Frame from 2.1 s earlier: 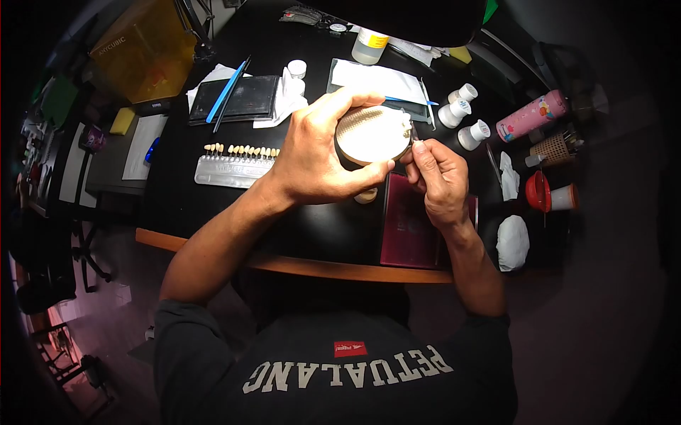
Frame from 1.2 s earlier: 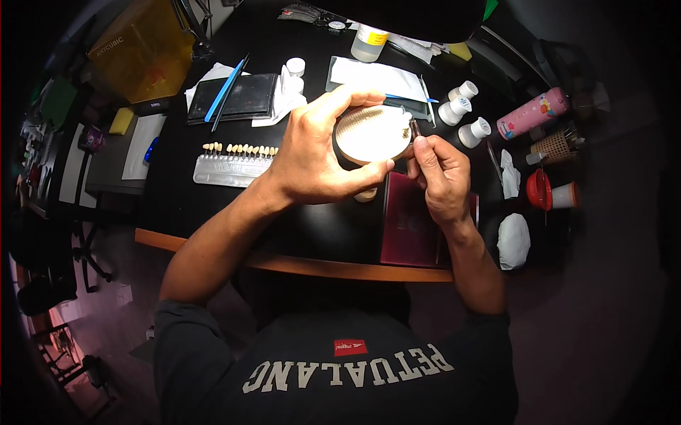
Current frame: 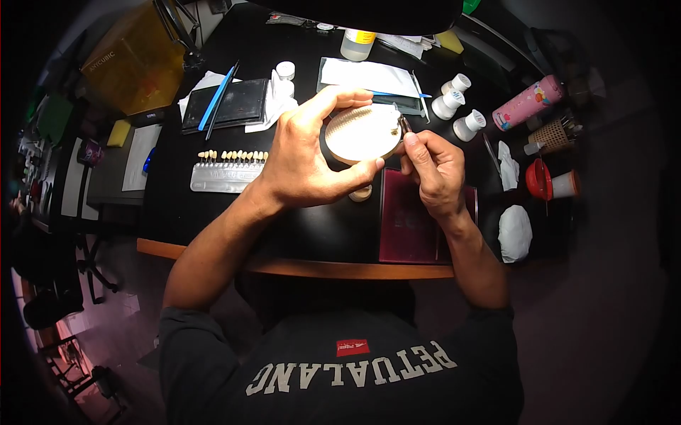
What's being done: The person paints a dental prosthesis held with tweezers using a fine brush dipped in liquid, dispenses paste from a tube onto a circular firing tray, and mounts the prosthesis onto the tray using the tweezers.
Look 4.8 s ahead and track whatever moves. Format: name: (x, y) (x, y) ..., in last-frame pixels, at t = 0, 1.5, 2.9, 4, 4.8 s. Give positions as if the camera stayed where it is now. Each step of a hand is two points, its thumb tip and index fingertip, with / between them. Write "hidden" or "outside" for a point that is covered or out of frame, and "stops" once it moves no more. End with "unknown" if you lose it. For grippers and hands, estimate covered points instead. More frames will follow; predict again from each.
right hand: (408, 138)/(398, 156) (417, 141)/(400, 156) (417, 141)/(401, 160) (417, 143)/(401, 161) (420, 145)/(401, 161)

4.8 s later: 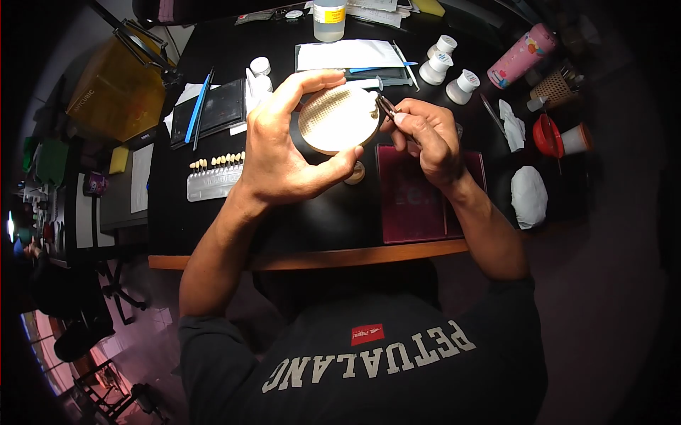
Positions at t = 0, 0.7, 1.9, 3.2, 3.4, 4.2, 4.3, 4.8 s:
small white dental prosthesis: (372, 97) (374, 98) (374, 97) (340, 94) stops
left hand: (353, 146)/(340, 77) (351, 148)/(342, 76) (352, 147)/(341, 77) (349, 135)/(310, 77) stops
right hand: (403, 115)/(387, 135) (399, 113)/(389, 137) (405, 118)/(390, 131) (403, 120)/(393, 105) stops

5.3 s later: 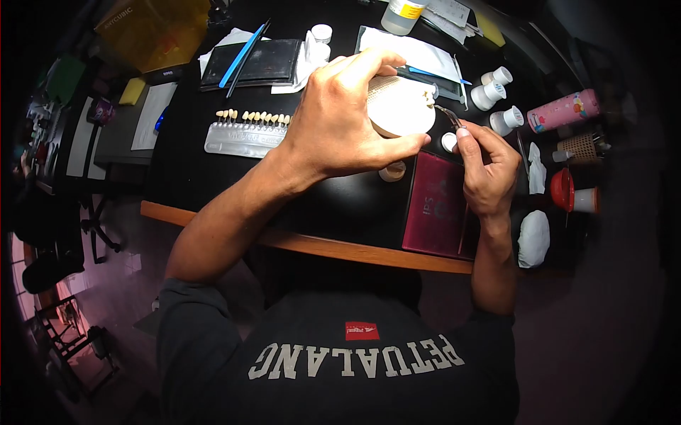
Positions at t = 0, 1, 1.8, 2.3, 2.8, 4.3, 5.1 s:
round honeycomb firing tray: (401, 107) (400, 110) (392, 102) (395, 111) (397, 113) (386, 119) (386, 123)
curved metal tweezers: (454, 120) (459, 120) (515, 181) (513, 197) (511, 203) (511, 203) hidden
metal scalpel: (524, 153) (524, 153) (524, 153) (524, 153) (524, 153) (542, 144) (470, 132)
small white dental prosthesis: (430, 91) (428, 91) (418, 85) (421, 96) (420, 99) (402, 108) (406, 115)
left hand: (418, 136)/(405, 63) (419, 138)/(402, 62) (414, 127)/(393, 58) (415, 137)/(398, 71) (413, 137)/(399, 76) (391, 140)/(389, 93) (389, 142)/(398, 98)
right hand: (461, 132)/(457, 122) (463, 133)/(458, 125) (521, 192)/(524, 192) (514, 209)/(516, 210) (525, 195)/(526, 193) (542, 152)/(543, 148) (498, 125)/(490, 123)

